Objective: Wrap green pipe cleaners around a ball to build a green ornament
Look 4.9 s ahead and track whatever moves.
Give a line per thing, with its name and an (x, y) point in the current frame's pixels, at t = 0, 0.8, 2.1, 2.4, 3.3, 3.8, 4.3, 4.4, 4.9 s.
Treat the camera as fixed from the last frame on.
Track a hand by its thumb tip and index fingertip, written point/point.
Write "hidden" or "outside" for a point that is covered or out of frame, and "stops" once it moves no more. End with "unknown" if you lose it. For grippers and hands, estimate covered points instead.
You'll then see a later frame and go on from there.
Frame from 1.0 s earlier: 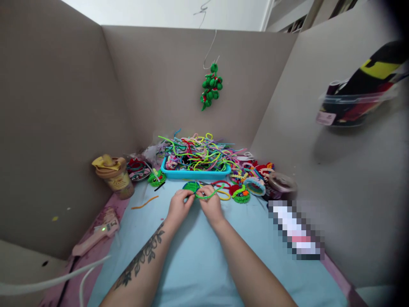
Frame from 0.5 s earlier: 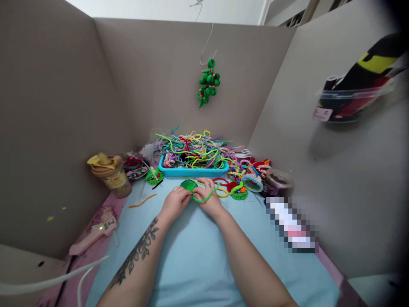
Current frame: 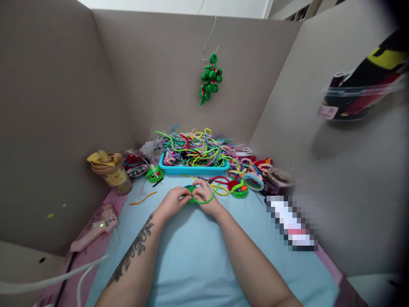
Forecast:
green pipe-cleaner-wrapped dome ornament: (190, 192) (195, 191) (194, 192) (192, 190) (191, 193) (186, 184) stops
green pipe cleaner: (204, 200) (201, 178) (205, 176) (204, 176) (199, 182) (194, 188) (195, 185) stops
left hand: (191, 197)/(192, 197) (192, 192)/(193, 191) (191, 191)/(193, 192) (193, 191)/(193, 194) (188, 188)/(187, 194) (185, 186)/(185, 189) (185, 186)/(186, 189) (186, 186)/(186, 189) (188, 190)/(187, 186)
right hand: (194, 195)/(192, 198) (200, 184)/(202, 187) (199, 184)/(200, 184) (198, 185)/(200, 186) (204, 185)/(199, 183) (198, 190)/(192, 189) (200, 187)/(197, 185) stops

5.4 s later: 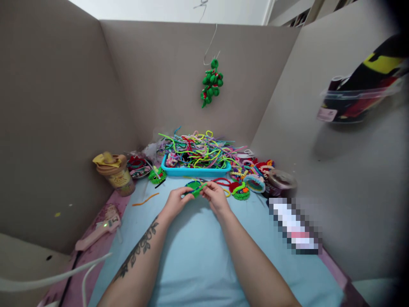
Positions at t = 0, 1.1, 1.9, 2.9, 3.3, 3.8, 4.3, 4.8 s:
green pipe cleaner: (202, 185) (196, 188) (185, 197) (202, 191) (204, 186) (205, 179) (206, 180) (207, 184)
right hand: (203, 186)/(203, 187) (196, 192)/(194, 193) (187, 204)/(185, 207) (198, 191)/(196, 192) (195, 191)/(195, 192) (202, 188)/(203, 194) (198, 189)/(199, 190) (204, 187)/(205, 189)

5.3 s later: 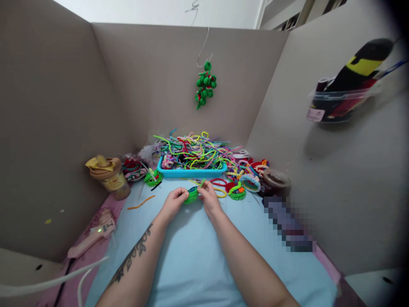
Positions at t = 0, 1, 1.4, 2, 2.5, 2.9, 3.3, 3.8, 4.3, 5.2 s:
green pipe-cleaner-wrapped dome ornament: (191, 195) (187, 198) (184, 198) (183, 202) (182, 202) (182, 202) (182, 202) (185, 198) (186, 197) (189, 196)
right hand: (199, 188)/(202, 184) (195, 193)/(195, 195) (192, 195)/(190, 193) (190, 198)/(187, 198) (190, 197)/(186, 196) (191, 197)/(188, 195) (191, 197)/(188, 199) (191, 197)/(188, 195) (192, 198)/(191, 199) (198, 187)/(195, 188)

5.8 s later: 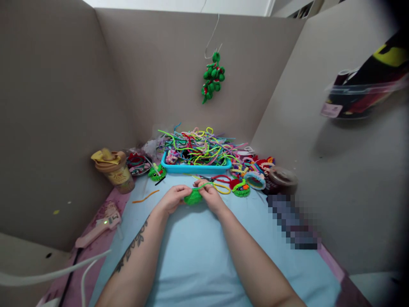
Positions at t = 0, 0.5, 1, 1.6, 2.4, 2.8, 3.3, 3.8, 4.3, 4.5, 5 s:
green pipe-cleaner-wrapped dome ornament: (193, 196) (189, 187) (190, 185) (192, 184) (192, 183) (191, 184) (194, 185) (194, 184) (197, 191) (201, 197) (194, 188)
green pipe cleaner: (206, 185) (200, 178) (196, 183) (197, 183) (197, 184) (196, 186) (199, 183) (200, 182) hidden hidden hidden
left hand: (193, 191)/(191, 194) (190, 186)/(189, 187) (189, 186)/(190, 187) (190, 186)/(191, 187) (191, 187)/(192, 188) (191, 188)/(193, 189) (192, 188)/(193, 189) (192, 188)/(193, 188) (194, 194)/(196, 195) (200, 200)/(201, 203) (193, 190)/(193, 191)
right hand: (198, 187)/(198, 190) (207, 182)/(207, 176) (201, 187)/(196, 183) (200, 184)/(198, 182) (201, 183)/(199, 183) (199, 186)/(197, 185) (201, 186)/(198, 183) (203, 186)/(200, 180) (198, 192)/(197, 194) (199, 189)/(199, 191) (201, 187)/(200, 186)

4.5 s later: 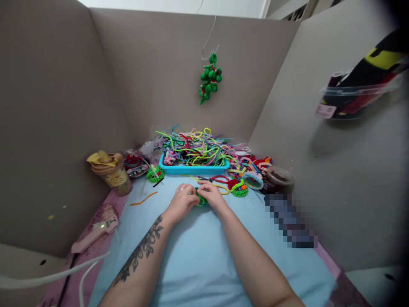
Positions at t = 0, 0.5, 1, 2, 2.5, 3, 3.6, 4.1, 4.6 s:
green pipe-cleaner-wrapped dome ornament: (200, 198) (193, 189) (192, 190) (187, 194) (186, 196) (193, 191) (198, 189) (193, 184) (188, 186)
green pipe cleaner: hidden hidden hidden (183, 187) (184, 189) (192, 177) (202, 173) (196, 174) (190, 175)
left hand: (198, 202)/(200, 204) (192, 192)/(192, 193) (194, 194)/(193, 194) (182, 185)/(183, 185) (181, 184)/(181, 186) (186, 185)/(187, 186) (190, 191)/(194, 189) (185, 186)/(188, 184) (186, 185)/(186, 178)
right hand: (198, 190)/(198, 193) (199, 188)/(198, 187) (195, 194)/(193, 196) (192, 194)/(192, 196) (192, 196)/(193, 197) (200, 188)/(201, 190) (201, 185)/(200, 183) (200, 185)/(200, 184) (198, 189)/(196, 188)

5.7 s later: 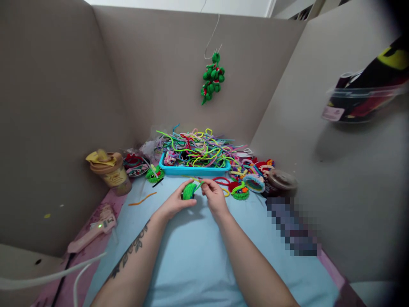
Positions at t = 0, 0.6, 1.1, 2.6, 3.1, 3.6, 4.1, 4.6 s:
green pipe cleaner: (199, 185) (195, 189) hidden (193, 192) (191, 191) (192, 193) (187, 178) hidden
left hand: (196, 201)/(194, 180) (194, 198)/(189, 178) (196, 203)/(192, 179) (196, 198)/(190, 181) (192, 196)/(185, 181) (194, 196)/(185, 182) (188, 186)/(188, 183) (188, 192)/(186, 195)
right hand: (203, 184)/(201, 181) (198, 189)/(199, 192) (193, 192)/(196, 197) (193, 190)/(194, 191) (190, 194)/(190, 194) (195, 191)/(194, 193) (193, 191)/(190, 188) (198, 193)/(196, 193)

